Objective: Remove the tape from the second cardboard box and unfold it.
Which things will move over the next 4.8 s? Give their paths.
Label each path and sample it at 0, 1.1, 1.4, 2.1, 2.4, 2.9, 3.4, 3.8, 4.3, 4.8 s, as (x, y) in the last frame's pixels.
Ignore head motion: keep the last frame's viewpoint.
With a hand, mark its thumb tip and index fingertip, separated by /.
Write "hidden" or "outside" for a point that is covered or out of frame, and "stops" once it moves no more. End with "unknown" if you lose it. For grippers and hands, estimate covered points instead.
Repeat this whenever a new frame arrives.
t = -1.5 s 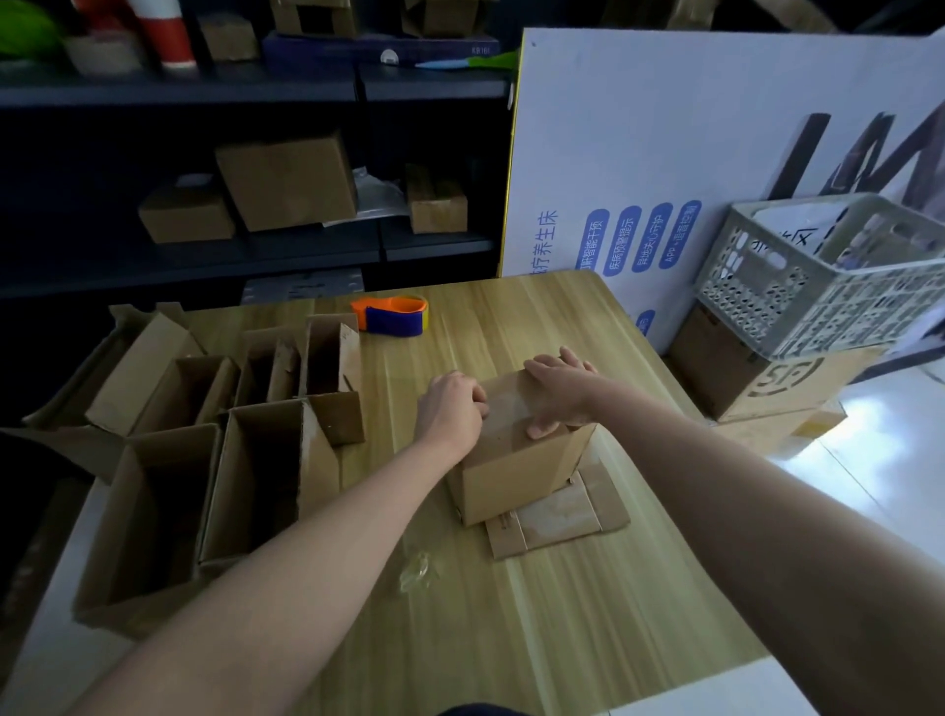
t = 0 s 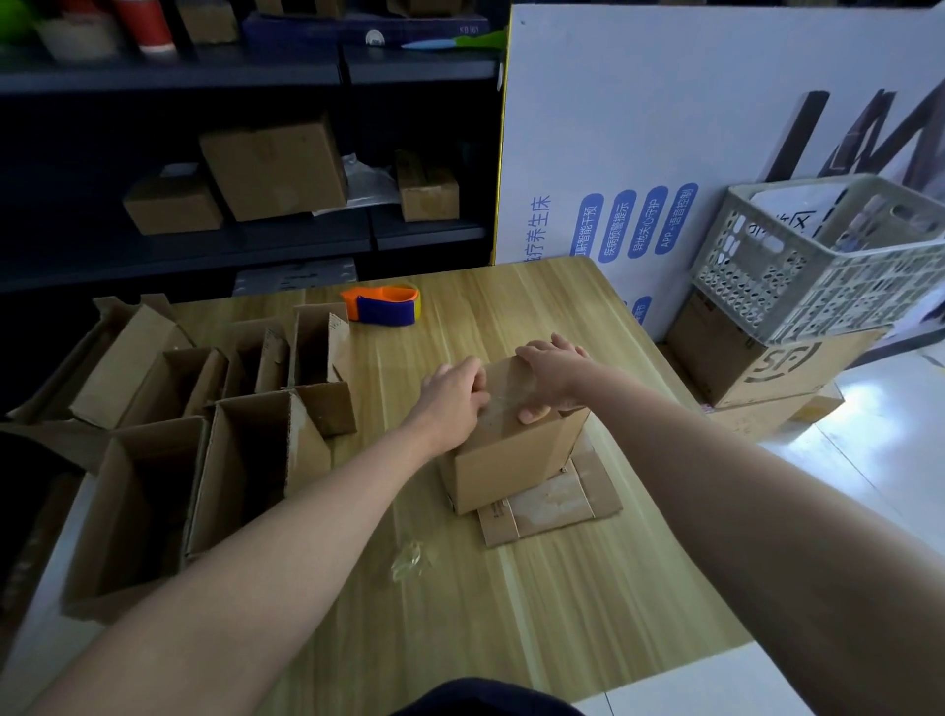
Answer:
brown cardboard box with thumb notch: (514, 438) (509, 445) (516, 430) (548, 437) (543, 432) (533, 437) (532, 433) (539, 439) (540, 444) (537, 446)
clear tape strip: hidden (439, 389) (455, 372) (542, 397) (517, 394) (476, 388) (400, 382) (407, 462) (421, 559) hidden
left hand: (487, 394)/(485, 391) (422, 382)/(406, 355) (420, 359)/(426, 349) (517, 382)/(520, 395) (385, 359)/(388, 355) (457, 387)/(469, 401) (358, 379)/(368, 378) (407, 459)/(409, 449) (417, 568)/(408, 538) (427, 575)/(403, 531)
right hand: (515, 419)/(519, 346) (461, 452)/(450, 335) (496, 422)/(494, 337) (555, 447)/(574, 365) (560, 459)/(566, 368) (522, 447)/(539, 372) (520, 450)/(533, 365) (526, 457)/(543, 374) (531, 470)/(546, 386) (530, 474)/(546, 385)

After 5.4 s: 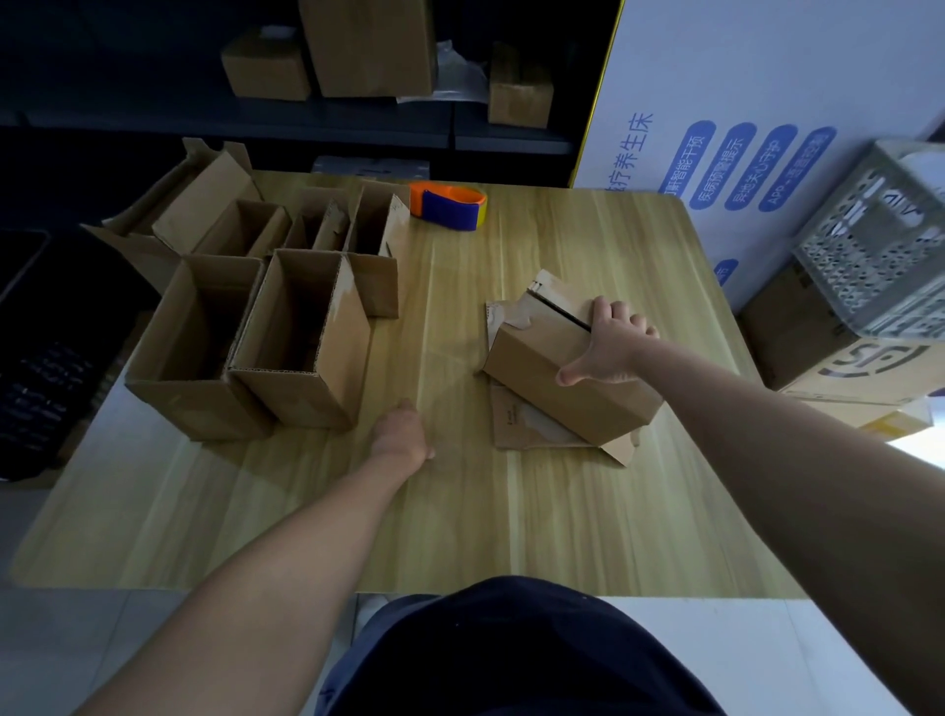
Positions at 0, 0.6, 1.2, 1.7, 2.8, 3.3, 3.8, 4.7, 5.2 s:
clear tape strip: hidden hidden (417, 439) (409, 450) (402, 445) (405, 440) (402, 425) (399, 411) (399, 411)
left hand: (432, 452)/(407, 418) (428, 467)/(406, 403) (396, 441)/(424, 420) (397, 442)/(411, 400) (364, 428)/(379, 440) (376, 446)/(390, 423) (386, 429)/(410, 384) (522, 315)/(510, 289) (528, 290)/(517, 308)
right hand: (554, 380)/(593, 303) (551, 382)/(590, 305) (544, 391)/(586, 308) (476, 354)/(468, 320) (450, 467)/(412, 424) (440, 442)/(408, 429) (456, 434)/(415, 417) (560, 319)/(583, 303) (608, 304)/(610, 316)

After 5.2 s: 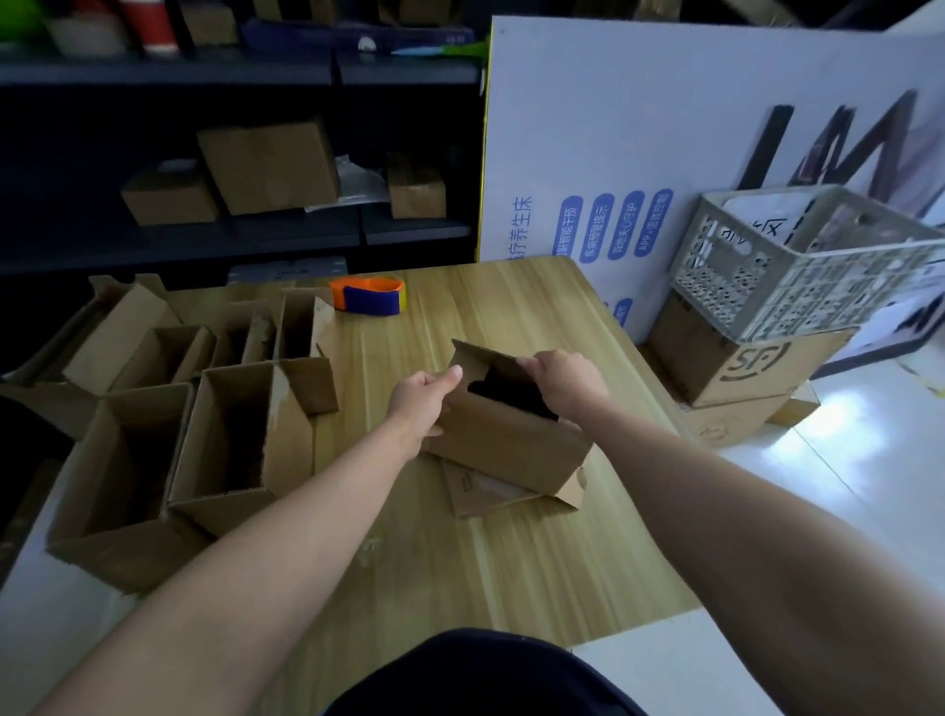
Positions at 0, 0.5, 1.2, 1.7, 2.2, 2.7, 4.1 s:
brown cardboard box with thumb notch: (509, 425) (483, 401) (449, 333) (408, 333) (406, 355) (491, 401) (551, 404)
left hand: (456, 366)/(449, 383) (436, 375)/(415, 360) (354, 323)/(368, 334) (321, 323)/(326, 321) (368, 347)/(342, 330) (426, 374)/(398, 378) (490, 419)/(470, 430)
right hand: (527, 364)/(532, 374) (491, 325)/(485, 324) (475, 329)/(524, 310) (487, 328)/(486, 347) (447, 379)/(450, 375) (542, 384)/(555, 394) (606, 389)/(602, 395)

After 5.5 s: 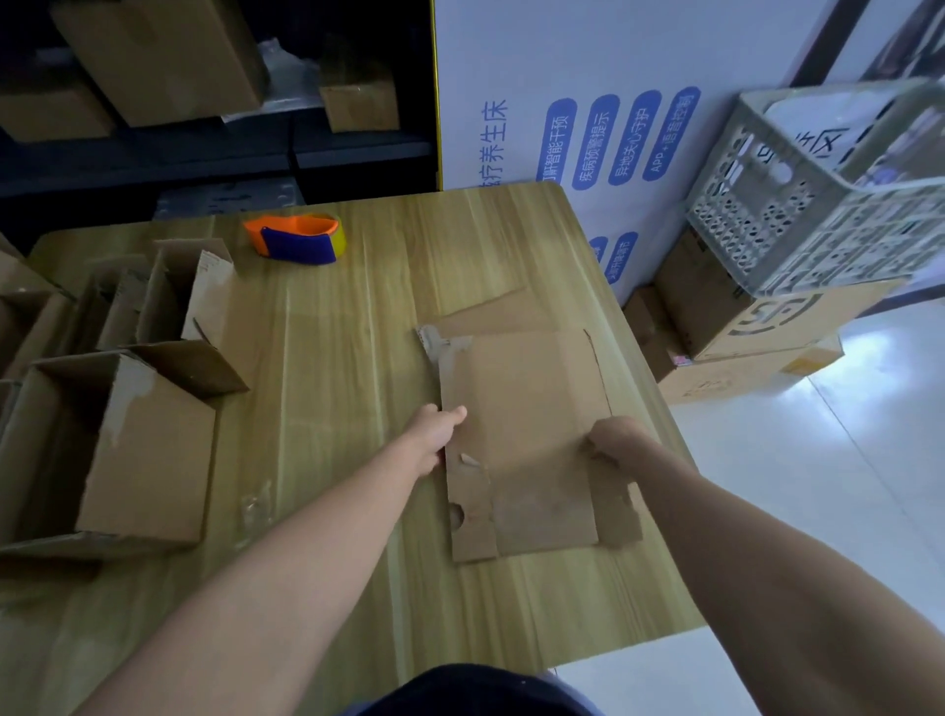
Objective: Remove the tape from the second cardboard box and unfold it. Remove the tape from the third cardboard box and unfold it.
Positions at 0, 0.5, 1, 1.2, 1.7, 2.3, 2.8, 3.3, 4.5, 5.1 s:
brown cardboard box with thumb notch: (532, 443) (530, 442) (546, 492) (523, 468) (532, 490) (437, 553) stops
narrow brown cardboard box: (106, 455) (106, 455) (106, 455) (106, 455) (106, 455) (106, 455) (51, 467) (227, 356) (406, 414) (406, 416)
small flattened cardboard box: (480, 325) (488, 304) (501, 317) (502, 303) stops
clear tape strip: hidden hidden hidden hidden hidden hidden hidden (99, 368) (368, 395) (366, 396)
left hand: (466, 410)/(453, 412) (453, 411)/(438, 407) (459, 471)/(453, 469) (437, 444)/(436, 437) (445, 475)/(461, 427) (81, 411)/(86, 376) outside (56, 368)/(65, 332) (347, 399)/(343, 393) (348, 374)/(352, 378)
right hand: (599, 437)/(594, 442) (595, 401)/(593, 417) (615, 462)/(617, 477) (584, 441)/(588, 444) (602, 456)/(608, 435) (145, 503)/(127, 429) outside (168, 276)/(164, 309) (399, 410)/(414, 316) (401, 411)/(414, 319)

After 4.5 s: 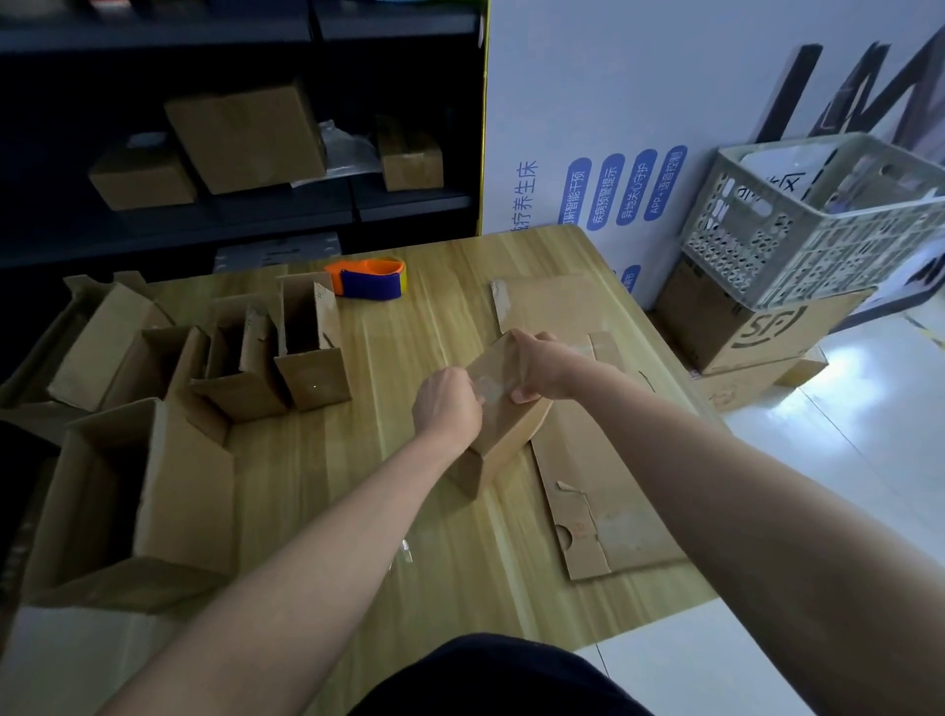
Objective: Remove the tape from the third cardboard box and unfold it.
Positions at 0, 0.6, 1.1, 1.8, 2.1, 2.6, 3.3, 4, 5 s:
narrow brown cardboard box: (498, 413) (498, 415) (499, 411) (493, 397) (472, 382) (467, 389) (448, 387) (437, 393) (435, 410)
clear tape strip: (487, 388) (488, 388) (479, 393) (413, 404) (410, 375) (422, 362) (428, 367) (347, 363) (342, 373)
left hand: (474, 391)/(467, 388) (473, 371)/(474, 375) (463, 382)/(469, 394) (405, 402)/(391, 394) (399, 372)/(384, 355) (455, 371)/(409, 356) (425, 365)/(416, 378) (301, 367)/(293, 363) (337, 365)/(346, 363)
right hand: (515, 399)/(515, 325) (515, 400)/(514, 327) (512, 396)/(512, 334) (472, 445)/(436, 338) (444, 426)/(423, 305) (461, 420)/(482, 319) (476, 421)/(473, 319) (442, 427)/(448, 336) (407, 444)/(410, 338)

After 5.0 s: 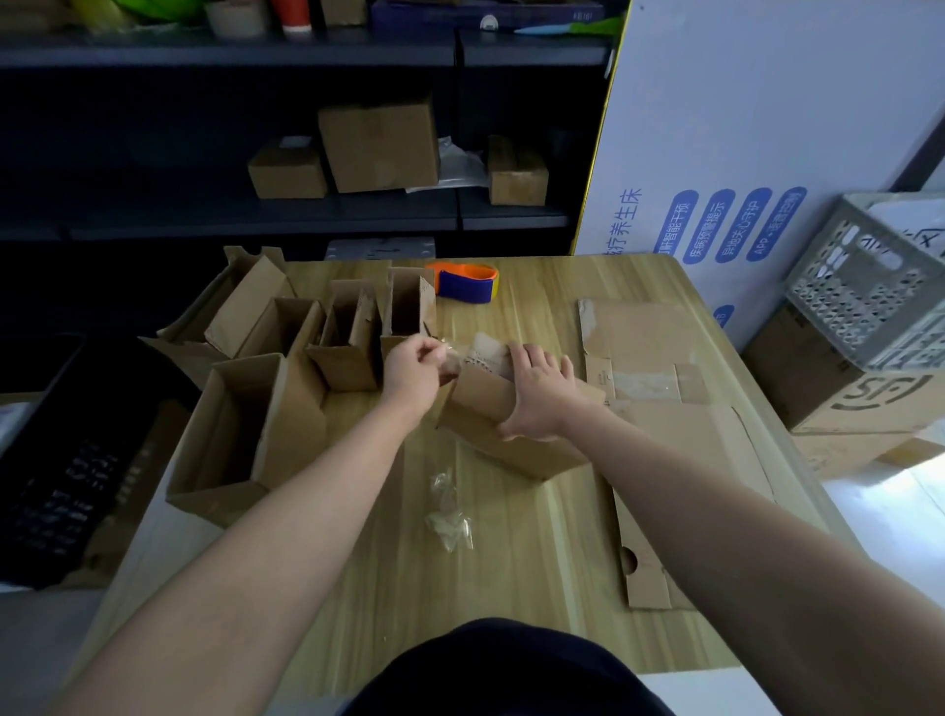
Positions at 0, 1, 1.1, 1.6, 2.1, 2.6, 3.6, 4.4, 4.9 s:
narrow brown cardboard box: (514, 410) (536, 380) (539, 388) (525, 407) (503, 414) (497, 414) (500, 387) (507, 362) (520, 364)
clear tape strip: (449, 354) (446, 475) (453, 499) (451, 509) (446, 511) stops
left hand: (440, 350)/(447, 349) (439, 464)/(447, 469) (446, 506)/(453, 504) (454, 526)/(439, 502) (454, 530)/(429, 482) (409, 457)/(410, 430) (449, 395)/(440, 344) (481, 368)/(439, 338) (457, 351)/(436, 337)
right hand: (491, 433)/(507, 335) (528, 412)/(545, 319) (533, 420)/(550, 328) (525, 435)/(535, 342) (497, 446)/(502, 347) (485, 442)/(491, 345) (523, 355)/(580, 336) (559, 360)/(580, 330) (600, 349)/(581, 333)

